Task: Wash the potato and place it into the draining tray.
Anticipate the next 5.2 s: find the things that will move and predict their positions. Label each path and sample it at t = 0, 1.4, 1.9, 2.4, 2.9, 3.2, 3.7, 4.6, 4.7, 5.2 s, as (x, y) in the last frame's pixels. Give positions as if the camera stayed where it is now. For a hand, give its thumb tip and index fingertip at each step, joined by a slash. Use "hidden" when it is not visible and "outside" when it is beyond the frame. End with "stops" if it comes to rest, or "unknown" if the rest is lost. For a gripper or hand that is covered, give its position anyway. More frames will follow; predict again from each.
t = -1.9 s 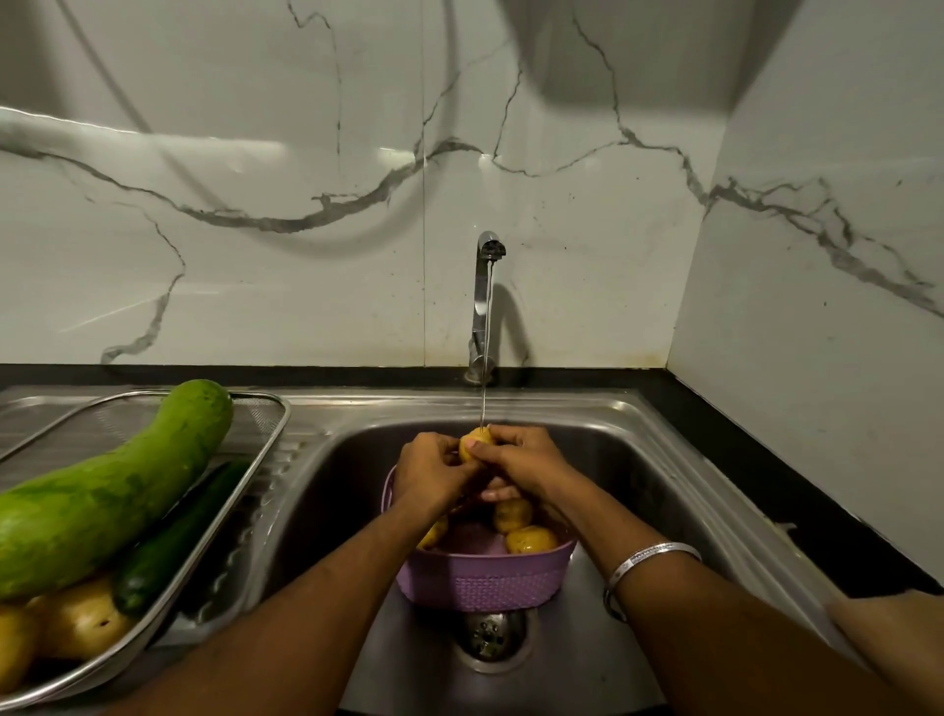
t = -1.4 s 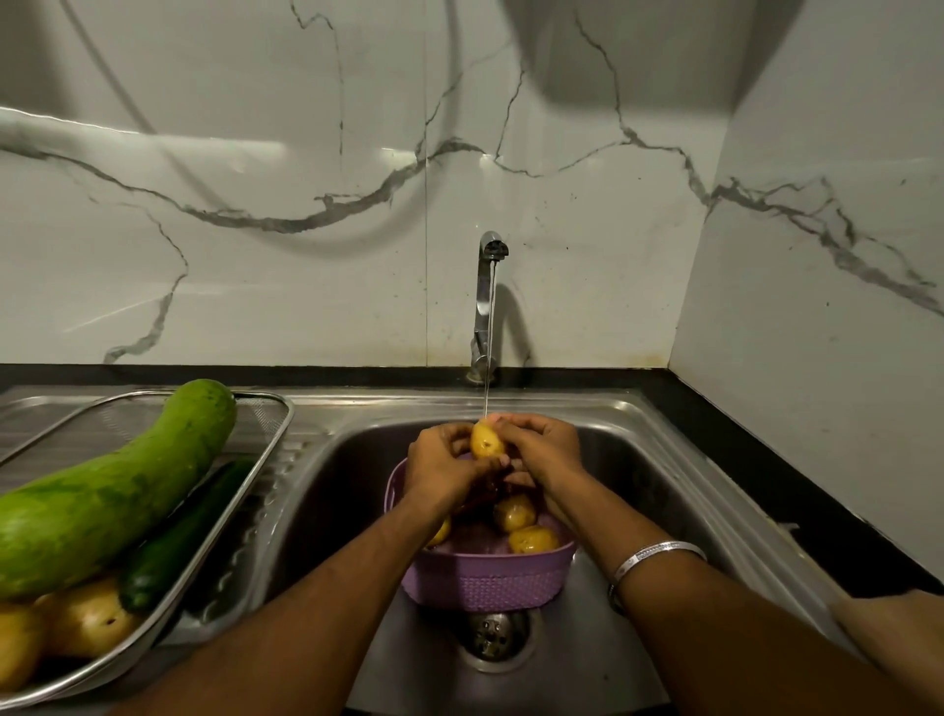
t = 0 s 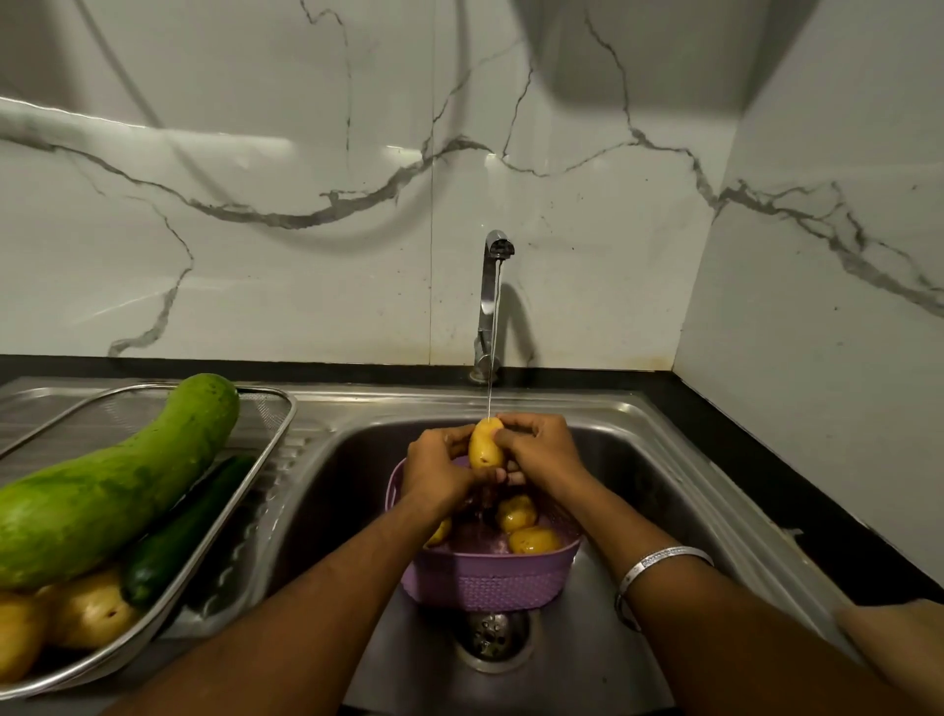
knobbly yellow potato: (487, 444) (486, 449) (484, 447) (487, 446) (488, 448) (487, 447) (488, 449) (495, 464) (495, 458) (490, 452)
left hand: (502, 477)/(487, 426) (501, 467)/(498, 440) (497, 464)/(495, 439) (497, 463)/(496, 442) (499, 466)/(498, 440) (497, 468)/(496, 441) (496, 472)/(498, 441) (493, 486)/(499, 452) (493, 483)/(501, 450) (483, 476)/(492, 432)

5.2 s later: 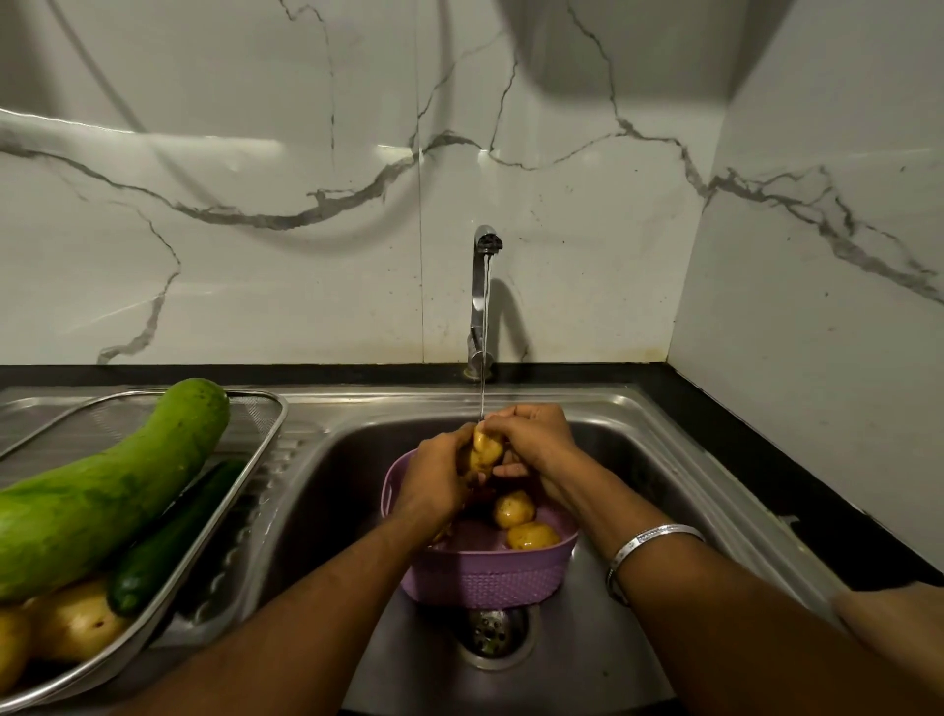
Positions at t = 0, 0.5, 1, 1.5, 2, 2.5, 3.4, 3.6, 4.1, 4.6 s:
knobbly yellow potato: (485, 449) (486, 441) (485, 450) (485, 448) (471, 439) (479, 441) (488, 424) (480, 435) (496, 426) (486, 432)
left hand: (479, 473)/(486, 429) (478, 446)/(497, 425) (472, 467)/(484, 428) (474, 466)/(494, 424) (482, 453)/(481, 421) (483, 439)/(488, 431) (479, 410)/(489, 397) (472, 396)/(490, 405) (495, 406)/(492, 393) (485, 426)/(487, 402)
right hand: (479, 425)/(483, 424) (480, 418)/(483, 417) (486, 435)/(479, 426) (479, 419)/(482, 426) (485, 436)/(474, 419) (479, 419)/(473, 410) (491, 404)/(478, 418) (480, 411)/(471, 423) (501, 401)/(485, 413) (494, 413)/(486, 414)

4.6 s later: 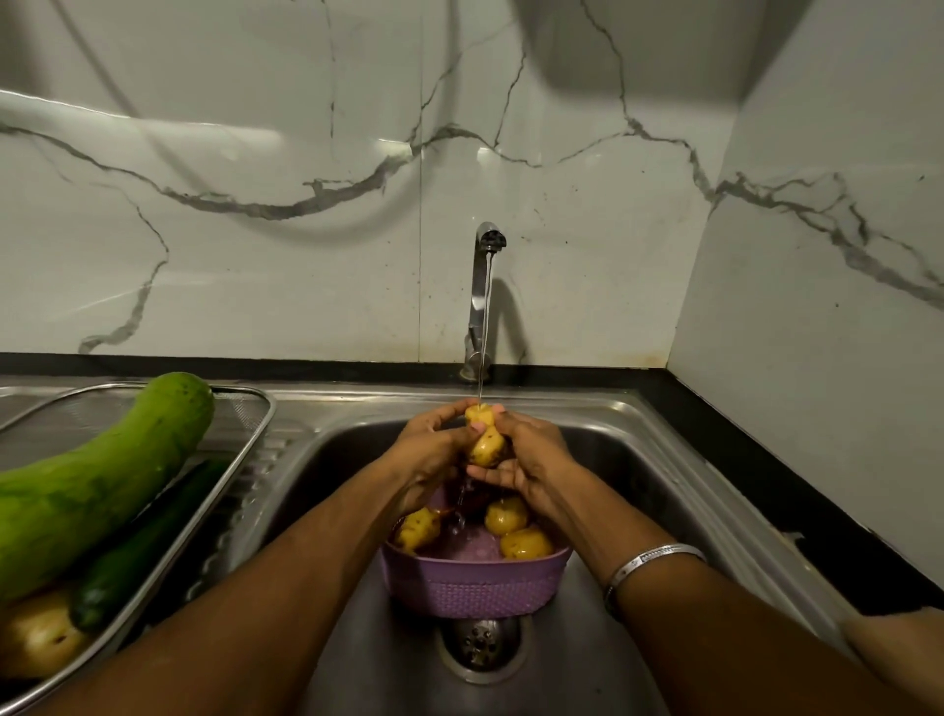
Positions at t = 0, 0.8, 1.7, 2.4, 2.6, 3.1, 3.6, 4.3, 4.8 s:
left hand: (483, 430)/(485, 405) (488, 425)/(461, 390) (478, 414)/(485, 391) (484, 456)/(490, 411) (479, 447)/(475, 421) (481, 446)/(481, 421) (481, 456)/(481, 420) (476, 450)/(478, 406) (485, 457)/(479, 426)
right hand: (493, 416)/(485, 417) (493, 414)/(486, 418) (496, 408)/(475, 424) (492, 401)/(483, 423) (476, 420)/(476, 413) (473, 421)/(479, 403) (476, 427)/(477, 418) (480, 413)/(481, 419) (477, 427)/(475, 426)

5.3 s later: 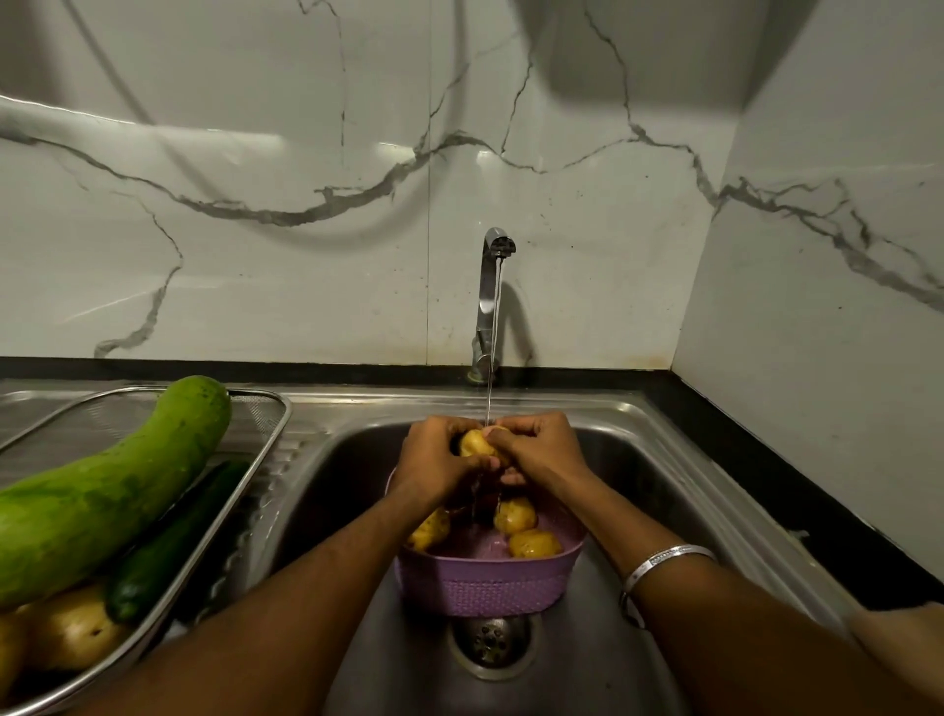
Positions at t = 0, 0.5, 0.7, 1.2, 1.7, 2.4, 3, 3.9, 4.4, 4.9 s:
knobbly yellow potato: (478, 446) (482, 444) (484, 442) (481, 441) (484, 444) (488, 439) (497, 445) (507, 457) (505, 454) (501, 444)
left hand: (495, 462)/(490, 430) (500, 459)/(496, 426) (501, 458)/(497, 435) (501, 458)/(496, 428) (498, 461)/(495, 428) (503, 455)/(499, 419) (482, 431)/(500, 441) (496, 429)/(502, 429) (494, 436)/(507, 440) (486, 425)/(504, 437)
right hand: (487, 431)/(488, 425) (493, 424)/(490, 424) (496, 427)/(492, 422) (492, 427)/(489, 422) (489, 432)/(486, 423) (489, 411)/(495, 416) (497, 424)/(500, 417) (489, 484)/(496, 447) (482, 478)/(504, 470) (476, 468)/(494, 457)

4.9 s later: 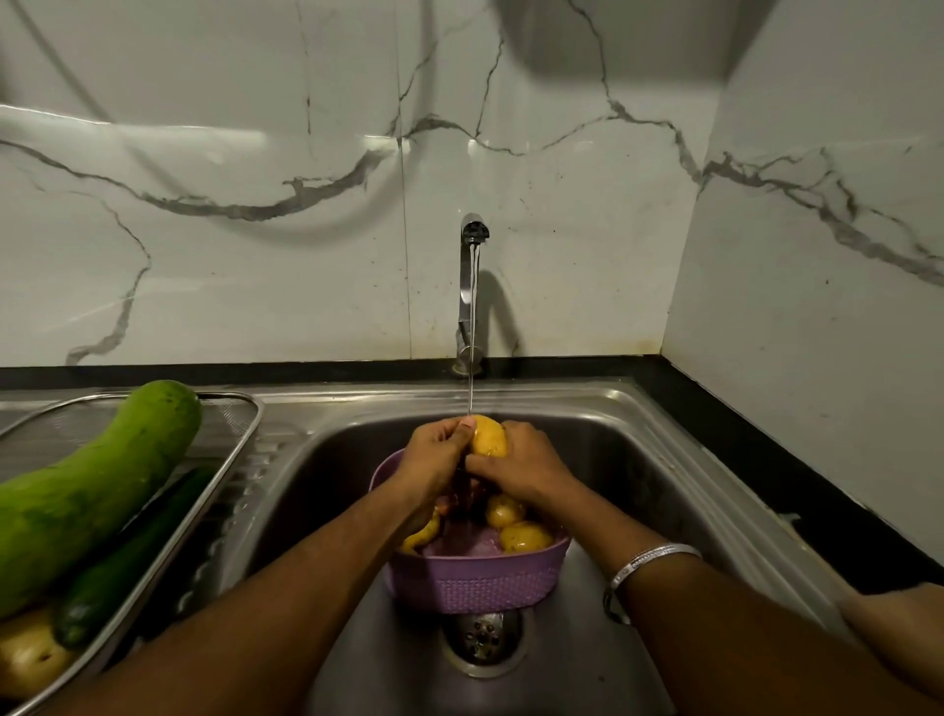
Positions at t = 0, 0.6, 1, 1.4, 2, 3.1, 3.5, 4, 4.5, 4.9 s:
right hand: (460, 464)/(480, 451) (473, 460)/(486, 449) (477, 461)/(484, 471) (456, 480)/(474, 473) (469, 456)/(480, 406) (471, 460)/(484, 421) (470, 460)/(492, 415) (460, 463)/(481, 413) (462, 472)/(484, 424) (466, 465)/(490, 421)

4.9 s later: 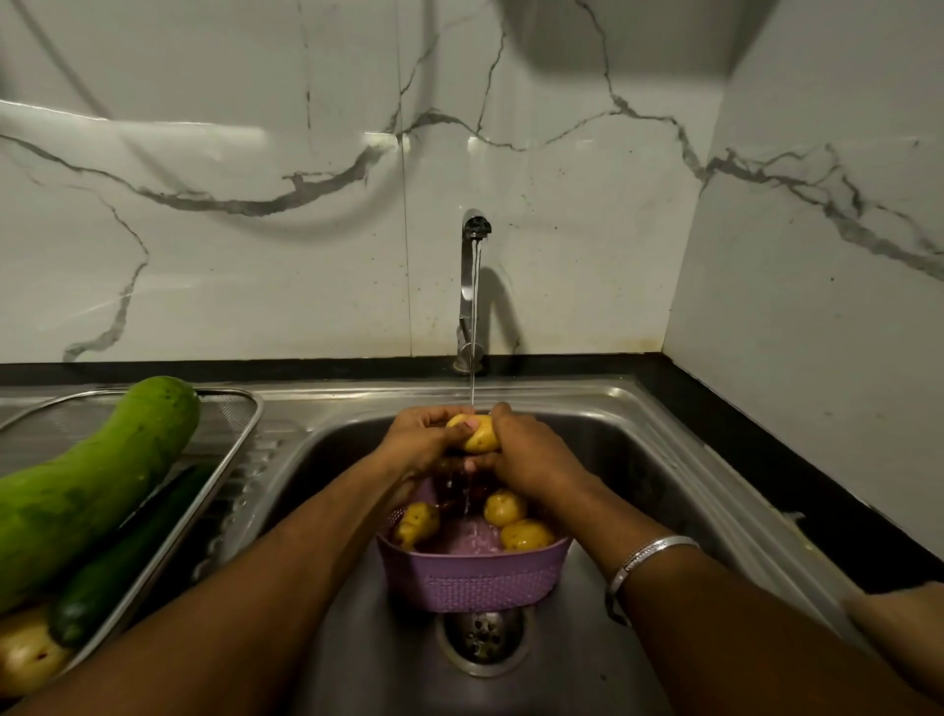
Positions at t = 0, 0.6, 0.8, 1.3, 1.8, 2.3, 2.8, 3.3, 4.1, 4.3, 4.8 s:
left hand: (473, 426)/(479, 417) (476, 418)/(473, 412) (471, 427)/(477, 410) (450, 424)/(469, 425) (462, 431)/(477, 428) (458, 421)/(466, 404) (467, 436)/(468, 415) (468, 452)/(470, 421) (468, 450)/(470, 415) (468, 446)/(468, 410) (474, 440)/(464, 404)
right hand: (466, 463)/(491, 418) (466, 456)/(485, 404) (464, 458)/(489, 409) (468, 412)/(459, 413) (467, 418)/(465, 421) (475, 406)/(470, 409) (481, 409)/(481, 417) (483, 427)/(478, 422) (478, 423)/(474, 419) (488, 421)/(479, 416) (490, 404)/(482, 407)

